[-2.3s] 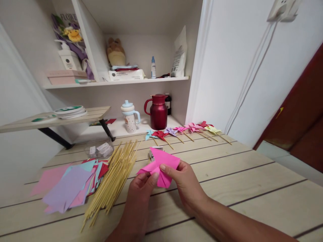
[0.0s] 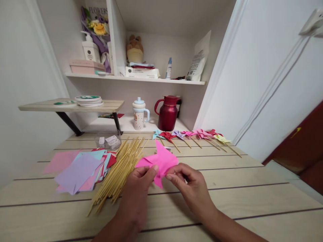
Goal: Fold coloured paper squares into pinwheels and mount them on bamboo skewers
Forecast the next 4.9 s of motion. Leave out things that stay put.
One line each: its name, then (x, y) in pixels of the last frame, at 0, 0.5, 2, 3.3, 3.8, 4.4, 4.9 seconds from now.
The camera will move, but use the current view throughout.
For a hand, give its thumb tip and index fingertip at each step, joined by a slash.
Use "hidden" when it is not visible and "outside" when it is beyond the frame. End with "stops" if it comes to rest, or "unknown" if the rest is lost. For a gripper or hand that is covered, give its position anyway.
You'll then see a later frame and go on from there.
bright pink paper pinwheel: (159, 163) (162, 164) (163, 167) (173, 163) (169, 170) (168, 169) (153, 163)
left hand: (158, 165)/(158, 176) (164, 167)/(164, 171) (159, 169)/(158, 177) (165, 165)/(165, 164) (171, 170)/(168, 166) (169, 170)/(168, 174) (152, 161)/(152, 163)
right hand: (168, 174)/(167, 179) (169, 170)/(172, 177) (174, 166)/(183, 142) (175, 167)/(172, 168) (168, 174)/(166, 175) (167, 173)/(165, 172) (172, 164)/(172, 154)

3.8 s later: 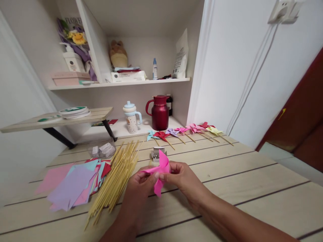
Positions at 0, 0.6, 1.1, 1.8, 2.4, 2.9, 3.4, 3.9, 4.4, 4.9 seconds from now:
bright pink paper pinwheel: (160, 171) (159, 170) (145, 167) (149, 169) (153, 169) (153, 169) (153, 169) (152, 170) (155, 170) (162, 174)
left hand: (161, 171)/(159, 167) (160, 171)/(160, 175) (143, 165)/(144, 167) (149, 168)/(150, 173) (154, 169)/(155, 178) (154, 170)/(154, 177) (155, 171)/(154, 175) (155, 171)/(155, 179) (155, 170)/(151, 181) (158, 174)/(159, 180)
right hand: (158, 175)/(157, 176) (158, 175)/(157, 174) (163, 164)/(163, 154) (160, 177)/(158, 178) (160, 171)/(163, 178) (161, 172)/(164, 179) (160, 172)/(165, 178) (159, 173)/(164, 180) (170, 154)/(165, 148) (164, 172)/(165, 141)

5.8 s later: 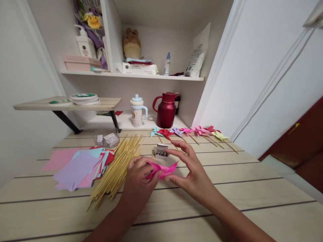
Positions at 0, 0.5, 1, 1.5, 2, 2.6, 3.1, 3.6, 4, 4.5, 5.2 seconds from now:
bright pink paper pinwheel: (162, 171) (166, 174) (169, 158) (164, 166) (164, 166) (155, 167) (151, 163) (141, 153) (138, 153) stops
left hand: (158, 170)/(160, 174) (159, 172)/(164, 177) (146, 156)/(140, 146) (166, 171)/(165, 169) (164, 170)/(162, 170) (156, 168)/(154, 176) (150, 164)/(151, 170) (141, 156)/(141, 158) (138, 155)/(139, 159) unknown
right hand: (165, 176)/(166, 152) (169, 171)/(168, 176) (171, 160)/(178, 168) (165, 168)/(171, 173) (166, 171)/(172, 175) (169, 161)/(166, 156) (177, 151)/(173, 150) (171, 150)/(169, 151) (161, 151)/(160, 155) (163, 150)/(161, 153) (165, 155)/(162, 158)

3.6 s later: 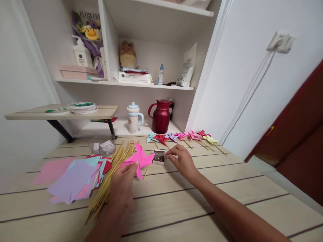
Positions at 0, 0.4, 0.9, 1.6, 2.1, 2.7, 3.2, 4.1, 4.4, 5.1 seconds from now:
small metal thumbtack: hidden hidden hidden hidden (155, 183) (155, 181) (158, 186) (165, 194) (167, 196) (167, 196)
right hand: (167, 155)/(166, 156) (158, 156)/(157, 160) (160, 155)/(158, 158) (162, 160)/(160, 162) (162, 181)/(159, 183) (157, 180)/(154, 179) (161, 181)/(159, 187) (166, 196)/(167, 190) (166, 191)/(166, 189) (172, 203)/(169, 196)

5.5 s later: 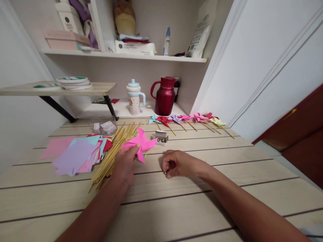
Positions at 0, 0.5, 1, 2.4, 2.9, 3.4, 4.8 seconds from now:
bright pink paper pinwheel: (140, 143) (141, 143) (141, 143) (142, 143) (146, 145) (152, 146) (155, 149)
small metal thumbtack: (165, 173) (164, 174) hidden hidden (162, 156) (163, 151) (159, 154)
left hand: (143, 146)/(140, 151) (144, 145)/(140, 152) (144, 145)/(140, 152) (145, 145)/(143, 151) (147, 146)/(146, 152) (150, 148)/(150, 153) (154, 153)/(156, 150)
right hand: (169, 178)/(166, 174) (166, 177)/(163, 175) (165, 173)/(162, 173) (166, 171)/(164, 173) (162, 155)/(165, 158) (163, 149)/(164, 151) (160, 153)/(161, 156)

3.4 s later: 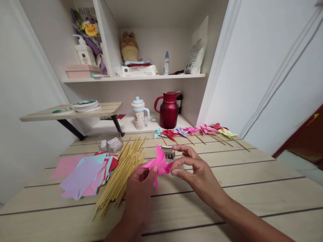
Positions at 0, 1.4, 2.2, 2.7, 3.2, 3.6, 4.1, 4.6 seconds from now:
bright pink paper pinwheel: (158, 165) (162, 169) (163, 170) (167, 170) (167, 171) (167, 170) (166, 170) (167, 174)
left hand: (157, 167)/(157, 173) (161, 174)/(163, 171) (162, 175)/(163, 174) (162, 174)/(164, 175) (162, 174)/(165, 178) (161, 176)/(165, 176) (161, 174)/(163, 175) (159, 177)/(166, 174)
right hand: (171, 169)/(171, 172) (168, 174)/(168, 177) (167, 173)/(170, 176) (167, 173)/(175, 161) (167, 173)/(167, 171) (167, 173)/(168, 173) (166, 173)/(168, 168) (167, 171)/(168, 174)

